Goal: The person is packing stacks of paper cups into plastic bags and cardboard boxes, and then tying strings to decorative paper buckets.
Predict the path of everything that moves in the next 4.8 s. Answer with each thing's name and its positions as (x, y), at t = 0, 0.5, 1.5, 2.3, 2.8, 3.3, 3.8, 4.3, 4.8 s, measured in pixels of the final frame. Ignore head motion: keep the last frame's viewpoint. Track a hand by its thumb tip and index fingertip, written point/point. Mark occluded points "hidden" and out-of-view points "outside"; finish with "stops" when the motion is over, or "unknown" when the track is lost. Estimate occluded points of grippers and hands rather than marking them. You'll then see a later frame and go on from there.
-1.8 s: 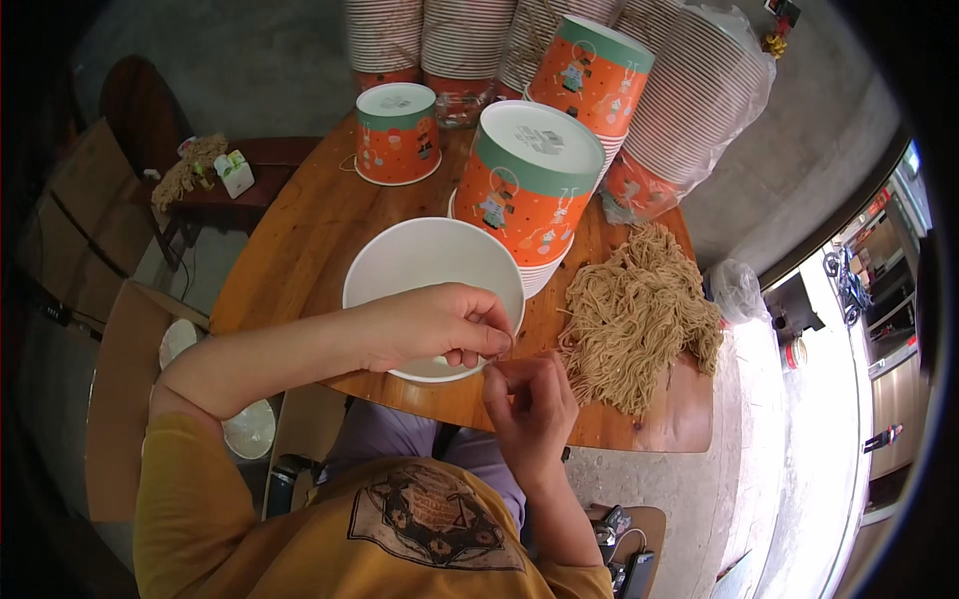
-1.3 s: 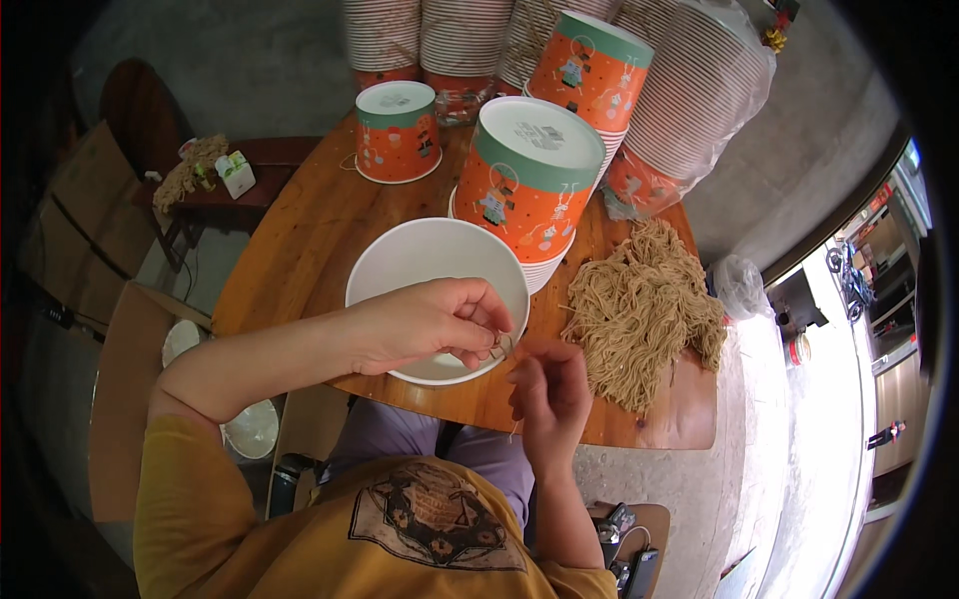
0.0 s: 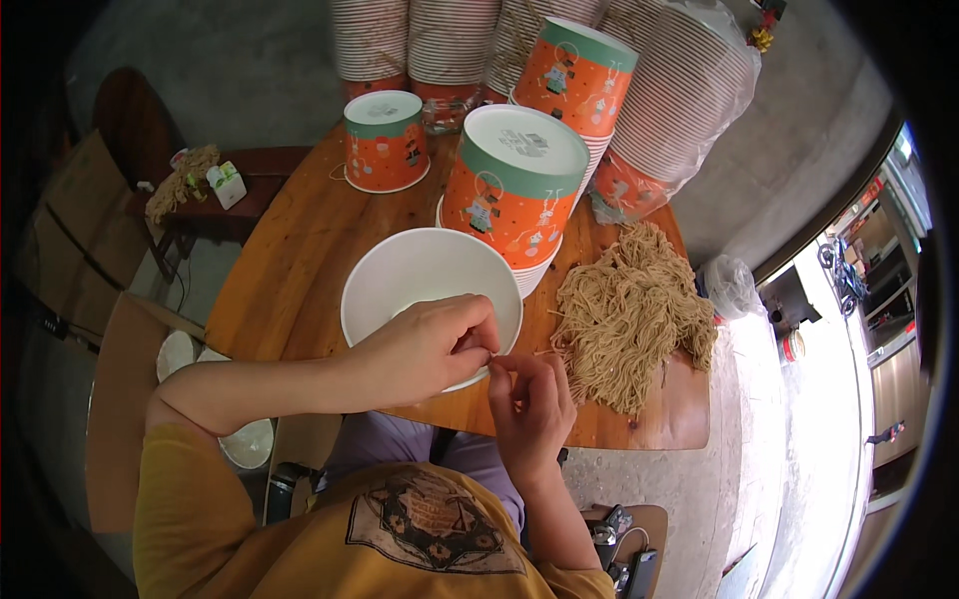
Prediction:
piece of jute twine: (496, 356) (499, 358) (500, 362) (504, 365) (499, 364) (505, 374) (500, 368) (511, 379) (520, 385)
left hand: (483, 357)/(481, 346) (488, 359)/(498, 327) (493, 363)/(504, 330) (482, 359)/(483, 353) (486, 359)/(485, 352) unknown
right hand: (498, 367)/(506, 365) (504, 364)/(514, 362) (505, 370)/(515, 359) (520, 372)/(527, 369) (504, 375)/(517, 357) (495, 384)/(512, 375) (498, 388)/(517, 380) (520, 390)/(524, 389) (524, 391)/(533, 378)

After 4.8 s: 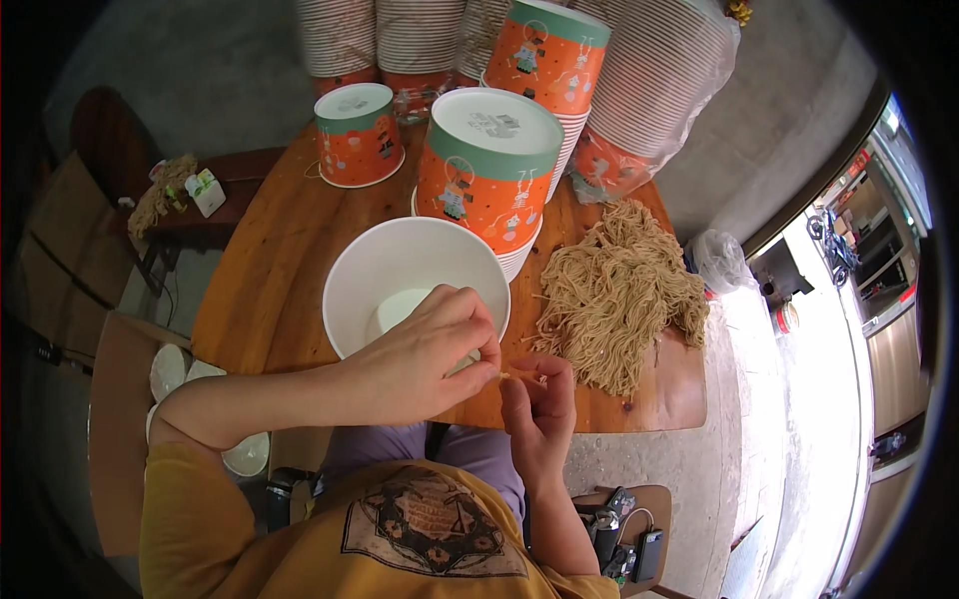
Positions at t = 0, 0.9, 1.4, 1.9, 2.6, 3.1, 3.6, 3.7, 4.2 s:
open orange paper bucket with white interior: (415, 291) (408, 294) (443, 300) (438, 289) (436, 296) (430, 300) (416, 300) (407, 288) (390, 282)
piece of jute twine: (505, 374) (476, 382) (448, 348) (434, 331) (419, 336) (425, 338) (438, 263) (446, 253) (417, 264)
left hand: (489, 375)/(480, 363) (459, 389)/(452, 359) (376, 365)/(392, 356) (418, 339)/(401, 332) (388, 380)/(380, 366) (385, 390)/(395, 378) (331, 276)/(343, 265) (335, 255)/(348, 244) (450, 383)/(449, 294)
right hand: (511, 379)/(519, 366) (520, 388)/(524, 377) (475, 319)/(480, 314) (446, 313)/(455, 312) (445, 302)/(454, 303) (443, 306)/(456, 309) (551, 254)/(532, 258) (559, 258)/(544, 258) (506, 258)/(481, 227)

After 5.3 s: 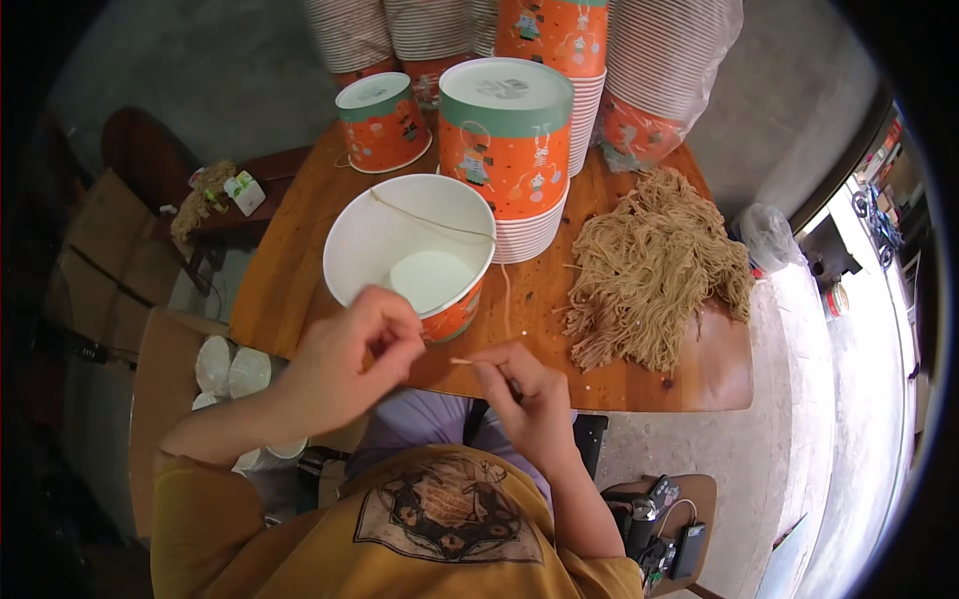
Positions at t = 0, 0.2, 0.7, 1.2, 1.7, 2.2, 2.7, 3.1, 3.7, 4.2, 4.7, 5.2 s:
piece of jute twine: (493, 249) (502, 251) (505, 251) (506, 248) (501, 239) (498, 239) (488, 237) (464, 238) (413, 230) (448, 240) (414, 238) (419, 234)
left hand: (411, 347)/(408, 328) (411, 321)/(419, 292) (430, 328)/(447, 309) (430, 325)/(446, 308) (432, 328)/(449, 296) (446, 310)/(461, 298) (453, 277)/(447, 277) (471, 300)/(486, 270) (491, 303)/(495, 307) (488, 302)/(486, 313) (473, 298)/(489, 297) (460, 309)/(475, 284)
right hand: (481, 370)/(478, 365) (494, 363)/(495, 362) (484, 362)/(487, 357) (471, 354)/(472, 345) (480, 333)/(487, 327) (468, 318)/(477, 316) (493, 305)/(505, 291) (477, 291)/(478, 290) (492, 291)/(489, 275) (504, 309)/(512, 295) (466, 327)/(473, 313) (481, 317)/(492, 306)

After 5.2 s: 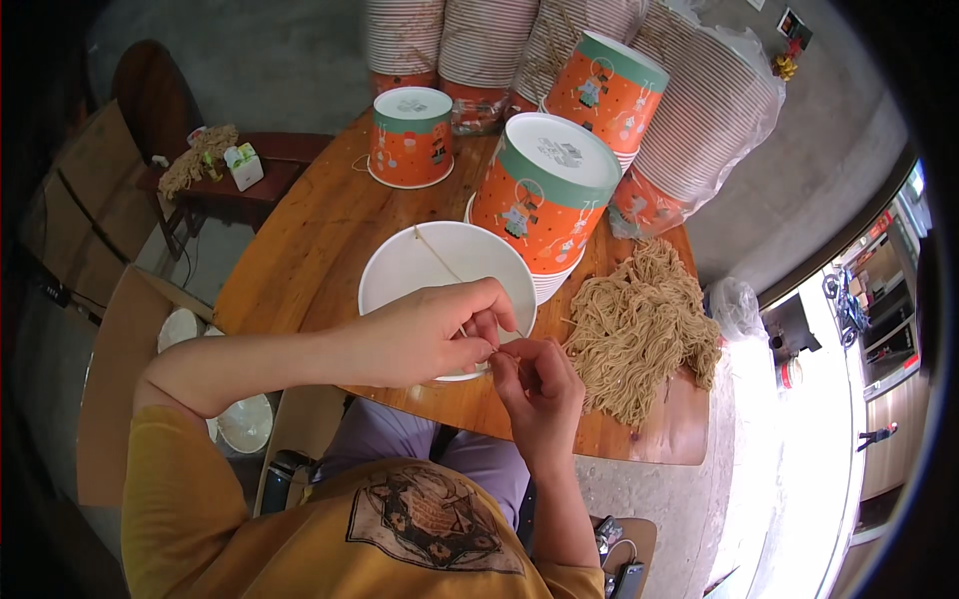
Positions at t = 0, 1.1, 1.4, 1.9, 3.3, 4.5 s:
left hand: (483, 353)/(499, 331) (475, 352)/(472, 343) (476, 354)/(471, 344) (474, 343)/(482, 341) (487, 357)/(486, 343) (495, 359)/(490, 330)

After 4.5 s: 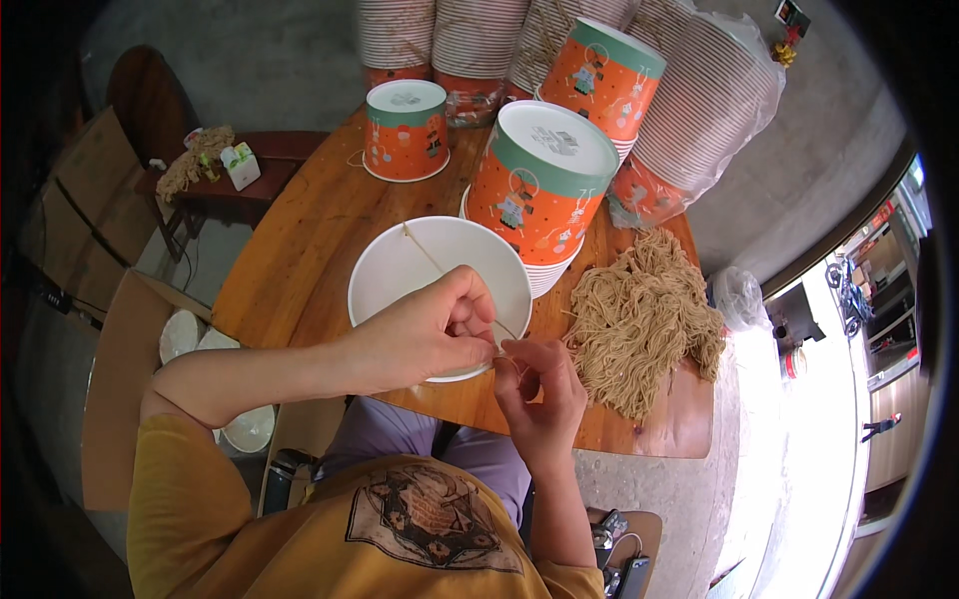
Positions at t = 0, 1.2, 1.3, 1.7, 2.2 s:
piece of jute twine: (442, 270) (465, 287) (465, 286) (460, 285) (484, 295)
left hand: (492, 354)/(486, 324) (478, 361)/(480, 343) stops
right hand: (504, 363)/(516, 349) (504, 367)/(513, 357) (506, 367)/(514, 357) (509, 371)/(520, 352) (513, 375)/(523, 367)

